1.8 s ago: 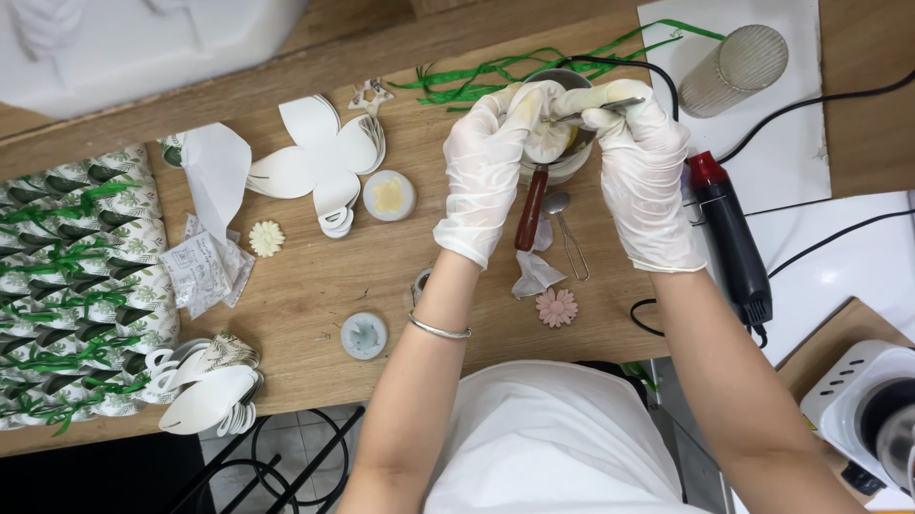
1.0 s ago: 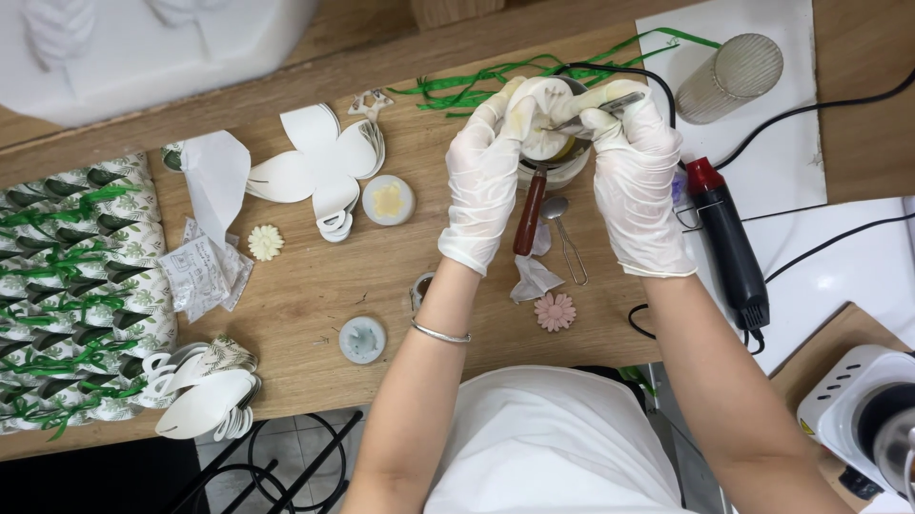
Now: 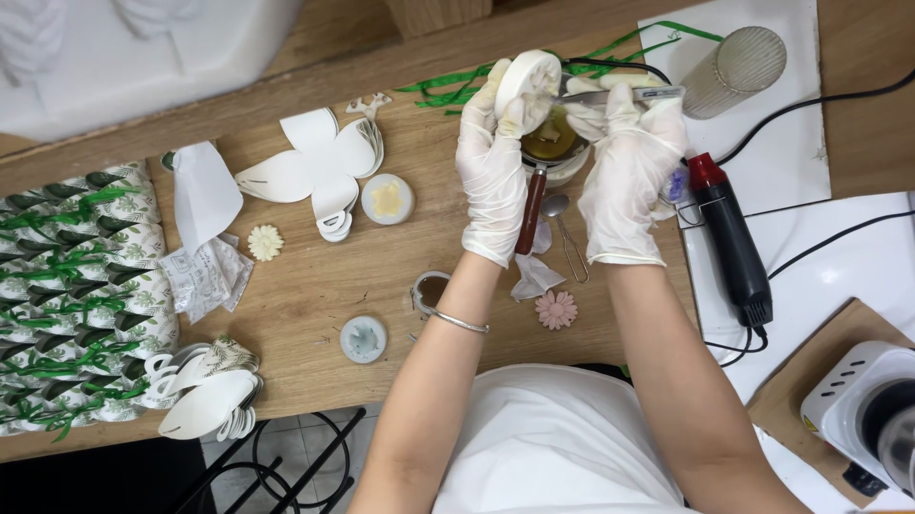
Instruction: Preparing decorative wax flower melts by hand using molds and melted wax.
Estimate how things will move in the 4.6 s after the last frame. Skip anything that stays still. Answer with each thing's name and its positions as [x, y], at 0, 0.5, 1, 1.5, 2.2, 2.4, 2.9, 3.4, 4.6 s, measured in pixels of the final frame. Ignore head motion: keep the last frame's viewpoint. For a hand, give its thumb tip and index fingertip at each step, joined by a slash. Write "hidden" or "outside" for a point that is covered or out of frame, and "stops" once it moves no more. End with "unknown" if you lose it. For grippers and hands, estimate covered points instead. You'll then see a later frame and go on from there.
round white silicone flower mold: [528, 91] [555, 123] [535, 108] [536, 105] [535, 99] [536, 97] [547, 101] [540, 96] [536, 106]
metal tweezers: [615, 96] [618, 116] [608, 129] [632, 91] [640, 73] [621, 89] [602, 85] [602, 86] [576, 87]
left hand: [515, 103]/[504, 70] [553, 151]/[566, 110] [543, 128]/[528, 83] [509, 90]/[513, 78] [504, 81]/[514, 72] [512, 85]/[517, 64] [527, 95]/[526, 71] [526, 88]/[521, 60] [536, 103]/[524, 72]
right hand: [619, 84]/[616, 80] [621, 118]/[617, 113] [598, 125]/[597, 126] [626, 89]/[649, 74] [632, 69]/[654, 45] [611, 84]/[628, 70] [590, 85]/[604, 74] [591, 86]/[604, 76] [568, 89]/[582, 74]

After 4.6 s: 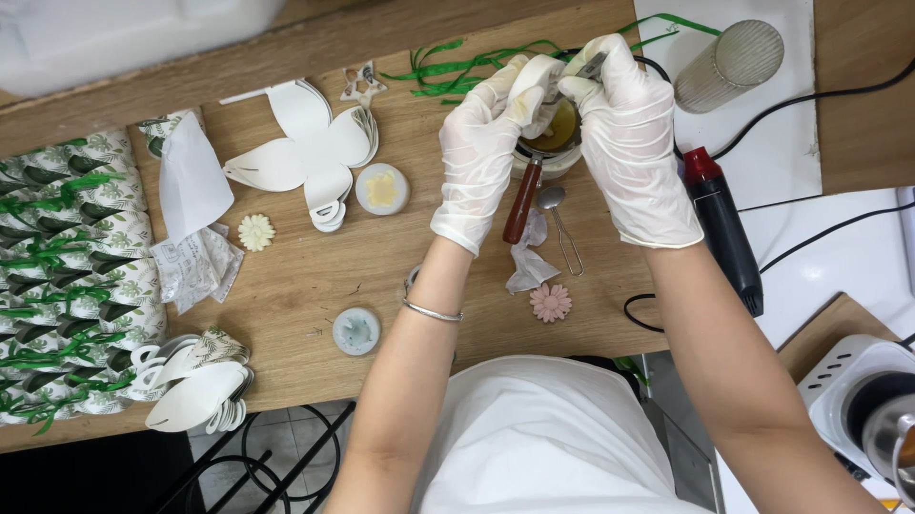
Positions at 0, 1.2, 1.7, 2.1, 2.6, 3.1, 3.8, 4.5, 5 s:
metal tweezers: [578, 77] [585, 70] [592, 69] [591, 69] [583, 65] [581, 65] [559, 71] [571, 73] [574, 70]
left hand: [535, 92]/[523, 60] [526, 95]/[519, 62] [510, 83]/[518, 64] [499, 79]/[513, 71] [496, 76]/[514, 77] [499, 79]/[514, 80] [513, 82]/[519, 75] [510, 78]/[510, 66] [513, 76]/[511, 59]
right hand: [569, 79]/[584, 64] [578, 67]/[592, 52] [580, 71]/[592, 51] [581, 69]/[592, 48] [574, 61]/[582, 46] [576, 64]/[585, 51] [550, 71]/[559, 55] [560, 74]/[567, 64] [566, 71]/[578, 58]

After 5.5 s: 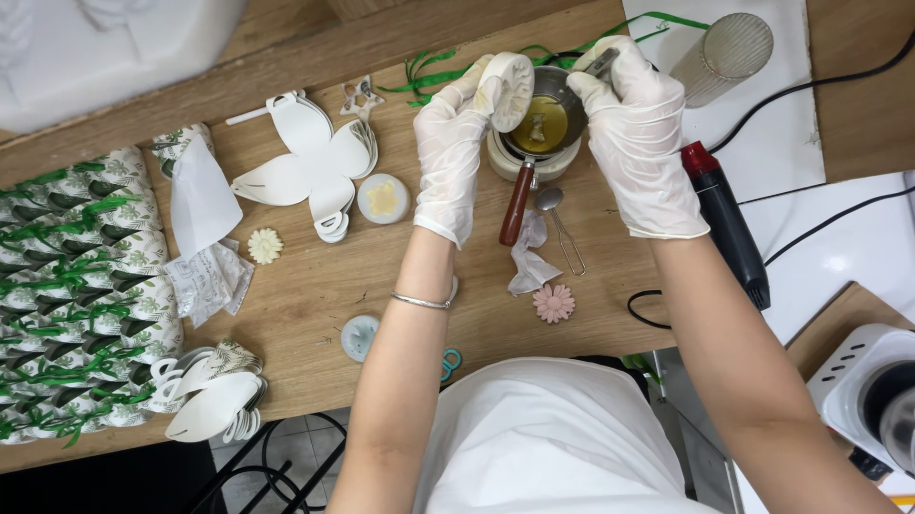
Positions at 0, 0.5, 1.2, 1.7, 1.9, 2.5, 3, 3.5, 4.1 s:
round white silicone flower mold: [506, 91] [537, 124] [492, 79] [517, 76] [515, 84] [516, 84] [517, 91] stops
metal tweezers: [590, 74] [603, 116] [608, 132] [574, 115] [564, 117] [534, 100] [572, 98] [561, 95] [572, 89]
left hand: [494, 82]/[491, 61] [525, 147]/[546, 109] [464, 74]/[465, 45] [512, 75]/[498, 47] [507, 83]/[490, 54] [515, 90]/[495, 59] [510, 95]/[488, 61] [512, 93]/[487, 63] [500, 90]/[483, 66]
right hand: [574, 76]/[585, 66] [595, 124]/[602, 113] [610, 136]/[606, 121] [566, 125]/[575, 117] [558, 124]/[568, 116] [532, 120]/[537, 100] [583, 99]/[579, 88] [576, 101]/[569, 85] [583, 78]/[581, 77]

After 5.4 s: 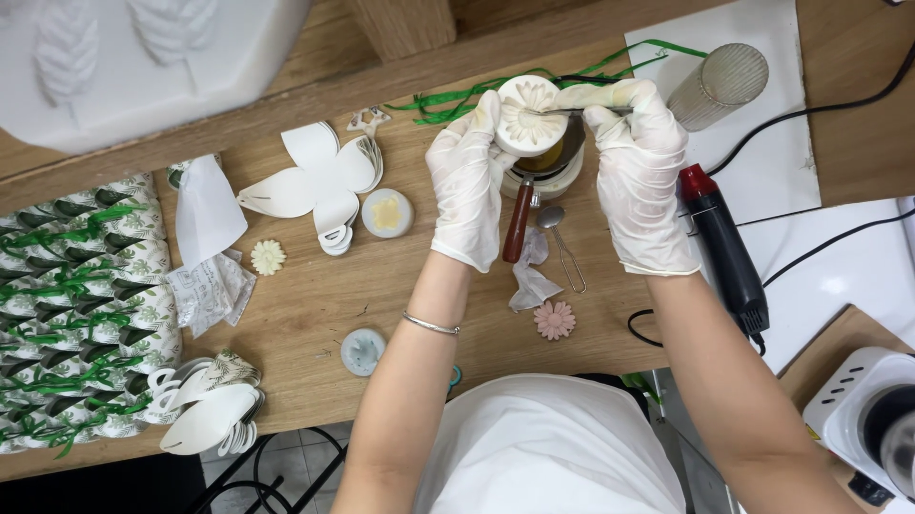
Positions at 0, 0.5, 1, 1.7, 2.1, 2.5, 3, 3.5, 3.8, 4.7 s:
round white silicone flower mold: [529, 116] [533, 124] [530, 127] [528, 133] [525, 133] [525, 133] [527, 137] [524, 134] [530, 118] [531, 103]
metal tweezers: [583, 111] [574, 115] [567, 119] [562, 124] [559, 126] [549, 131] [578, 106] [570, 117] [591, 114] [560, 131]
left hand: [484, 101]/[502, 99] [508, 105]/[507, 96] [523, 109]/[508, 95] [520, 107]/[507, 107] [522, 106]/[504, 104] [526, 111]/[504, 102] [520, 128]/[505, 107] [517, 129]/[502, 103] [526, 136]/[512, 95] [524, 119]/[513, 80]
right hand: [586, 105]/[590, 100] [574, 115]/[581, 112] [574, 117]/[576, 109] [576, 116]/[575, 116] [564, 125]/[571, 121] [559, 124]/[564, 119] [582, 94]/[585, 90] [570, 113]/[577, 107] [590, 104]/[596, 100] [571, 152]/[563, 145]

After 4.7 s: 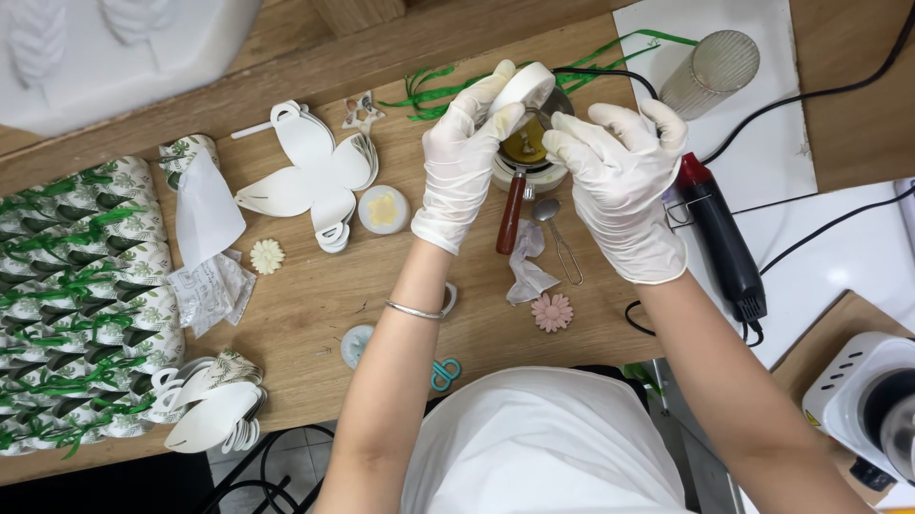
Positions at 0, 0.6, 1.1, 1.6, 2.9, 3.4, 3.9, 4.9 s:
round white silicone flower mold: [522, 94] [511, 94] [511, 93] [501, 98] [488, 132] [524, 139] [539, 93] [500, 86]
metal tweezers: [549, 121] hidden hidden hidden [596, 170] [605, 186] [563, 121] [570, 154]
left hand: [515, 111]/[503, 71] [510, 96]/[490, 65] [514, 101]/[495, 69] [499, 99]/[481, 67] [432, 137]/[454, 116] [501, 150]/[502, 110] [518, 105]/[520, 81] [456, 89]/[470, 76]
right hand: [561, 142]/[552, 135] [567, 143]/[548, 137] [569, 147]/[548, 142] [579, 137]/[552, 138] [612, 178]/[605, 166] [615, 189]/[632, 178] [582, 131]/[580, 118] [578, 179]/[572, 171]

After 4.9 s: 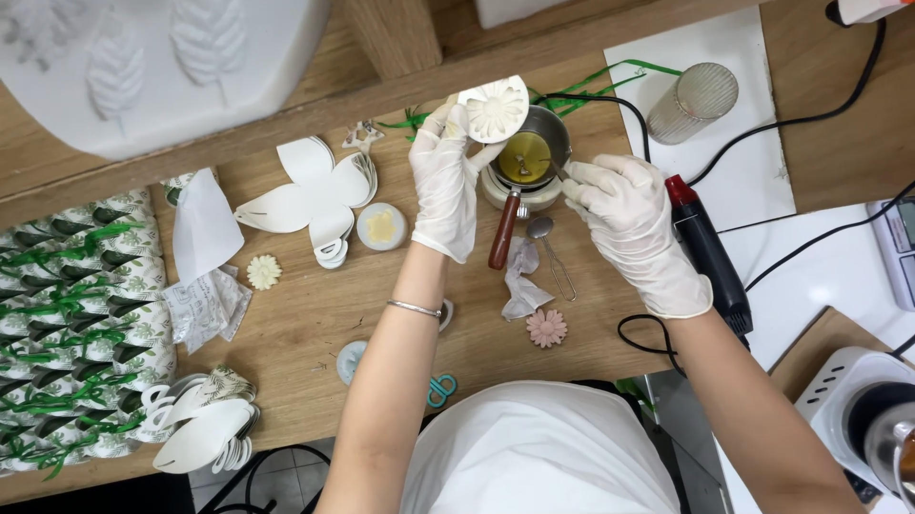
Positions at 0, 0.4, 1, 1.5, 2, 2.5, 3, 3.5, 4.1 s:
round white silicone flower mold: [495, 109] [517, 118] [513, 140] [515, 140] [518, 143] [502, 130] [518, 123] [515, 113] [527, 116]
metal tweezers: [562, 171] [602, 153] [548, 146] [553, 138] [557, 128] [595, 161] [538, 144] [542, 154] [545, 137]
left hand: [454, 111]/[466, 99] [479, 117]/[490, 105] [490, 133]/[492, 119] [489, 131]/[495, 117] [486, 134]/[495, 123] [477, 133]/[477, 110] [500, 134]/[495, 100] [493, 121]/[490, 96] [513, 125]/[507, 95]
right hand: [569, 196]/[564, 187] [616, 160]/[622, 144] [560, 143]/[560, 136] [564, 135]/[566, 126] [564, 121]/[568, 113] [591, 165]/[590, 157] [564, 147]/[555, 134] [570, 155]/[554, 147] [564, 163]/[558, 147]

